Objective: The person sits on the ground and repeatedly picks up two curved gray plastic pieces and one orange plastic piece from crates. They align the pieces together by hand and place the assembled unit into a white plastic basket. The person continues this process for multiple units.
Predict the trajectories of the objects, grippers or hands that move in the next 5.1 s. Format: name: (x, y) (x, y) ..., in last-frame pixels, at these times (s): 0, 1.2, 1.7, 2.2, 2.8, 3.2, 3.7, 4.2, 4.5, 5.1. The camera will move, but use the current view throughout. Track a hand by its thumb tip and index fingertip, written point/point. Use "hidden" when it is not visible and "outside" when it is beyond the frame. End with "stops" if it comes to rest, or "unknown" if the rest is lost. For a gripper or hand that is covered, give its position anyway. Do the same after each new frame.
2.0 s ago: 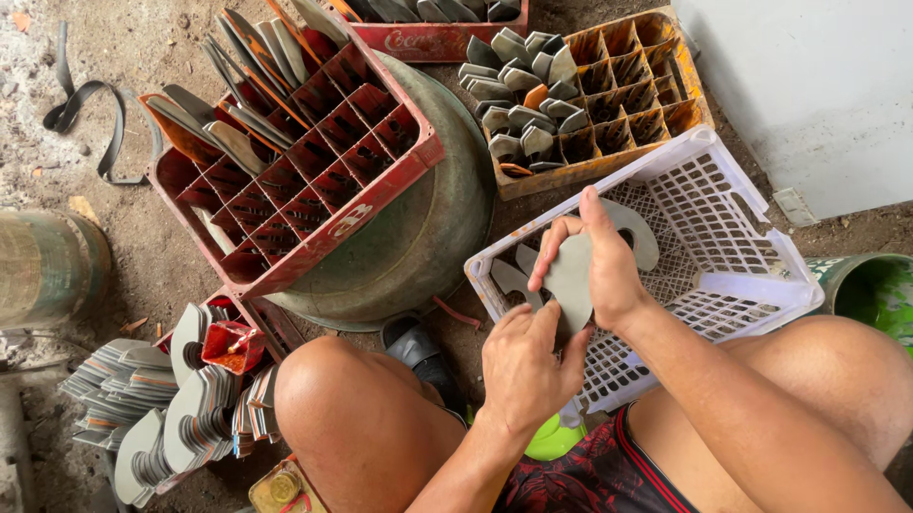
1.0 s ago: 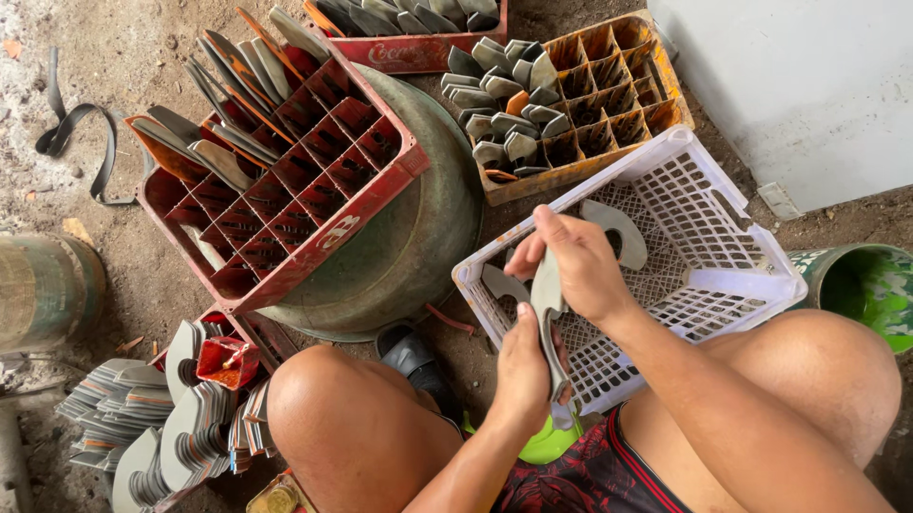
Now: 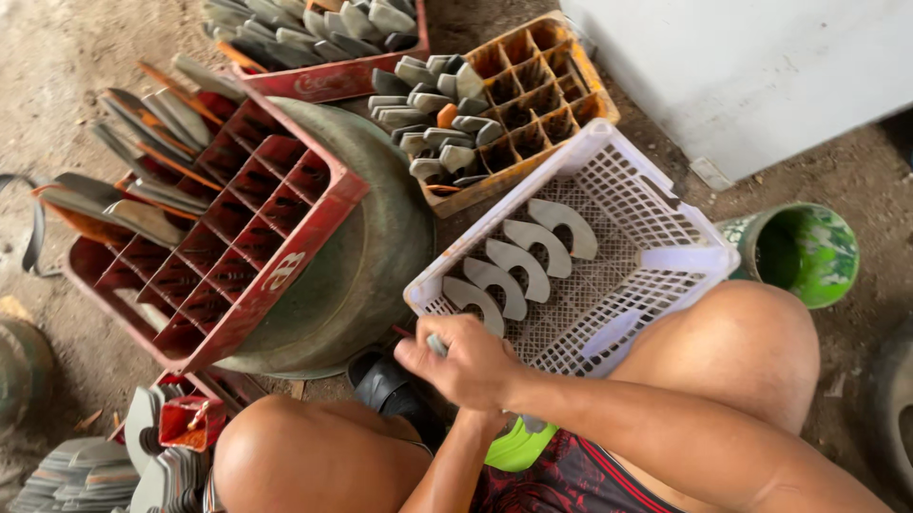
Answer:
curved gray plastic piece stack: (454, 359) (532, 251) (520, 249) (503, 266) stops
curved gray and orange piece stack: (168, 197) (168, 197) (168, 197) (168, 197) (168, 197) (151, 198) (163, 189) (172, 174) (162, 168) (154, 100)
left hand: (477, 339)/(503, 350) (481, 352)/(486, 359) (484, 356)/(480, 364) (376, 452)/(362, 435) (260, 286)/(249, 278) (259, 282)/(247, 268) (259, 282)/(249, 269) (259, 279)/(249, 267) (255, 278)/(246, 267) (203, 260)/(204, 272)
right hand: (411, 338)/(436, 355) (539, 255)/(545, 237) (529, 254)/(530, 237) (523, 289)/(536, 278) (173, 192)/(121, 145) (150, 217)/(111, 183) (152, 197)/(135, 177) (151, 176)/(138, 159) (136, 163)/(125, 151) (115, 87)/(112, 78)

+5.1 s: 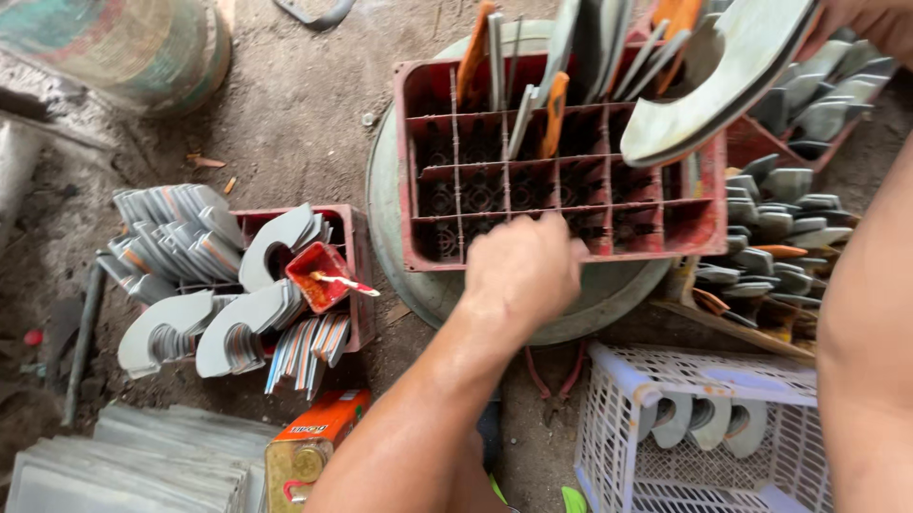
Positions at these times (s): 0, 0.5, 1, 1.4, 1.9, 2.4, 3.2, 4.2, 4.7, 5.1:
curved gray and orange piece stack: (728, 78) (798, 282) outside outside outside outside outside outside outside outside
left hand: (583, 254)/(550, 247) (793, 368)/(780, 316) outside outside outside (829, 509)/outside (823, 512)/outside outside outside outside
right hand: (739, 44)/(725, 20) outside/(870, 220) outside outside outside outside outside outside outside outside

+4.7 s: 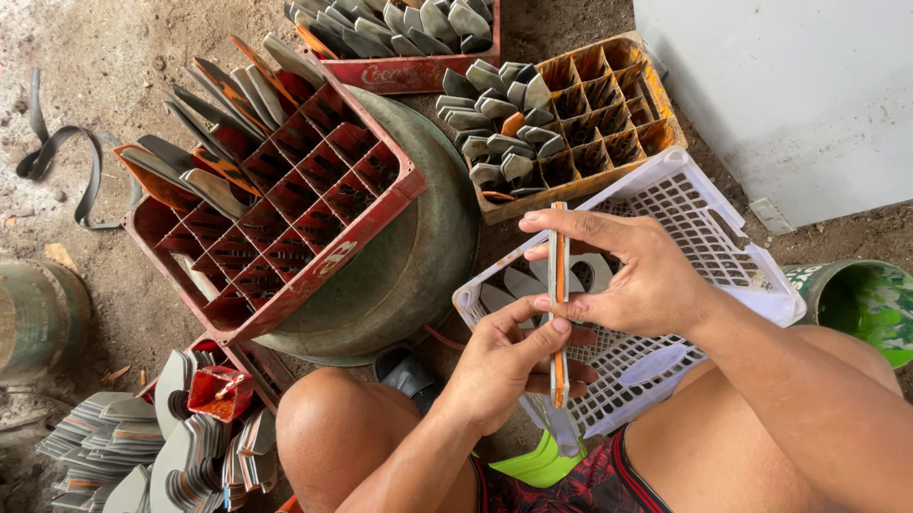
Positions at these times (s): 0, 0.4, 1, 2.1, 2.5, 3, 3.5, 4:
curved gray and orange piece stack: (558, 302) (553, 298) (546, 306) (564, 298) (562, 295) (569, 287) (560, 288) (566, 293)
left hand: (561, 321)/(575, 312) (547, 310)/(563, 297) (547, 309)/(561, 323) (562, 347)/(574, 293) (563, 354)/(576, 298) (583, 392)/(574, 291) (577, 379)/(564, 307) (564, 334)/(572, 325)
right hand: (552, 310)/(526, 217) (547, 290)/(530, 194) (540, 294)/(520, 193) (556, 298)/(533, 205) (555, 305)/(527, 214) (555, 279)/(539, 186) (549, 284)/(536, 191) (550, 307)/(534, 208)

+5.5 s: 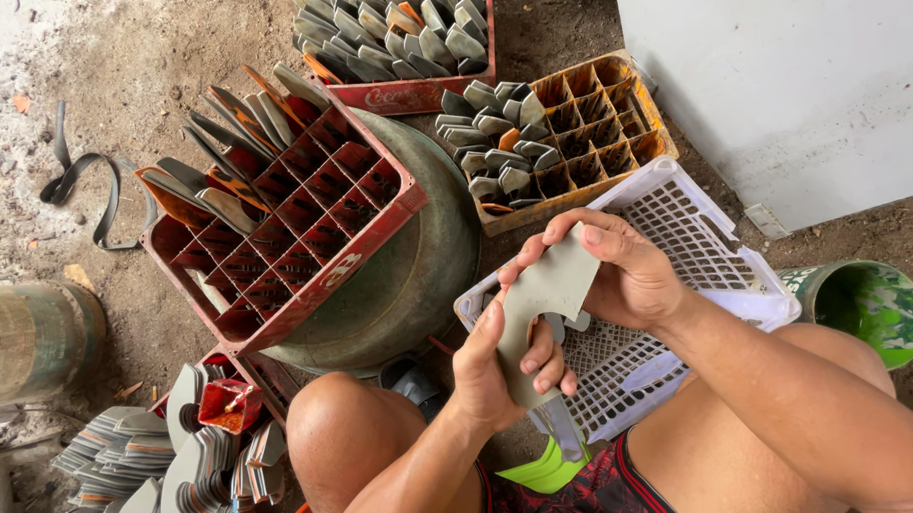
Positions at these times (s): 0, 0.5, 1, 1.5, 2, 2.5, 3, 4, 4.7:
curved gray and orange piece stack: (539, 302) (567, 324) (557, 279) (552, 300) (567, 276) (589, 310) (565, 278) (593, 267) (588, 270)
left hand: (486, 301)/(541, 275) (550, 307)/(575, 346) (512, 280)/(539, 300) (494, 286)/(558, 337) (522, 261)/(555, 282) (562, 298)/(583, 344) (501, 270)/(568, 309) (588, 323)/(569, 310) (581, 341)/(561, 315)
right hand: (588, 230)/(551, 239) (581, 201)/(572, 270) (598, 171)/(558, 229) (573, 196)/(580, 238) (629, 164)/(583, 220) (599, 181)/(588, 251) (632, 155)/(595, 227) (612, 159)/(586, 224) (576, 168)/(568, 210)

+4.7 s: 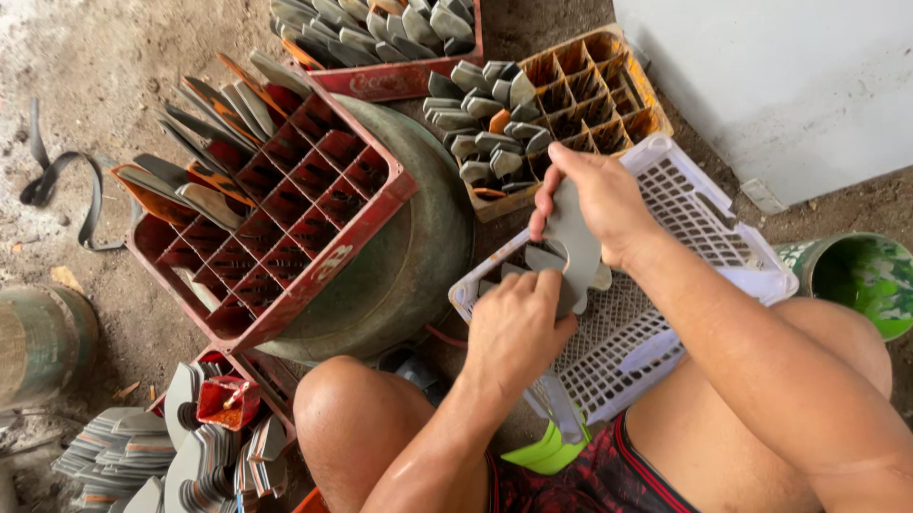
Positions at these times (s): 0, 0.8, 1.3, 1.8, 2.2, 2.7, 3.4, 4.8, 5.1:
curved gray and orange piece stack: (573, 245) (554, 253) (573, 260) (555, 261) (554, 262) (544, 286) stops
curved gray and orange piece stack: (268, 78) hidden hidden hidden hidden hidden (281, 79) (265, 49) (255, 51)
left hand: (570, 319)/(549, 294) (573, 356)/(540, 274) (469, 377)/(445, 324) (468, 377)/(445, 326) (472, 383)/(449, 329) (474, 378)/(441, 346) (488, 344)/(456, 324) (479, 326)/(449, 313) (450, 314)/(425, 303)
right hand: (558, 141)/(552, 185) (558, 261)/(557, 237) (583, 271)/(595, 249) (564, 273)/(576, 254) (563, 273)/(572, 253) (585, 310)/(597, 304) (295, 79)/(292, 44) outside outside/(239, 12)

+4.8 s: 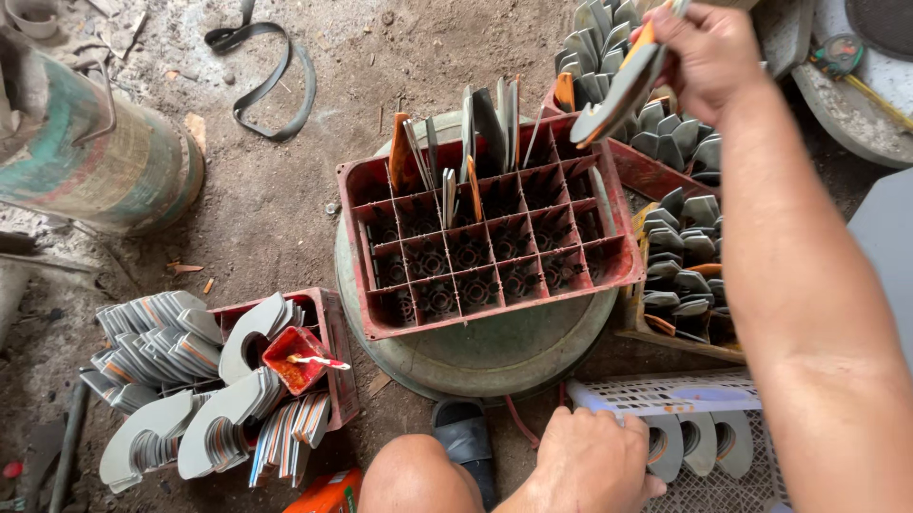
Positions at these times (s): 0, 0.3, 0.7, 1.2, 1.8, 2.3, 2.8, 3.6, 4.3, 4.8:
curved gray and orange piece stack: (623, 83) (621, 82) (656, 142) (771, 241) (885, 313) (805, 460) outside outside (791, 503) outside
single curved gray plastic piece: (635, 88) (631, 87) (632, 172) (513, 108) (549, 106) (538, 138) stops
left hand: (661, 497)/(615, 444) (670, 487)/(629, 441) (656, 200)/(628, 140) (507, 87)/(509, 97) (563, 53)/(549, 65) outside/(762, 466) outside outside (715, 458)/(719, 472) (763, 486)/(750, 494)
right hand: (660, 14)/(651, 21) (651, 26)/(638, 39) (661, 118)/(646, 103) (818, 212)/(787, 188) outside (833, 428)/(806, 384) outside/(829, 456) outside/(825, 463) outside/(896, 466) outside

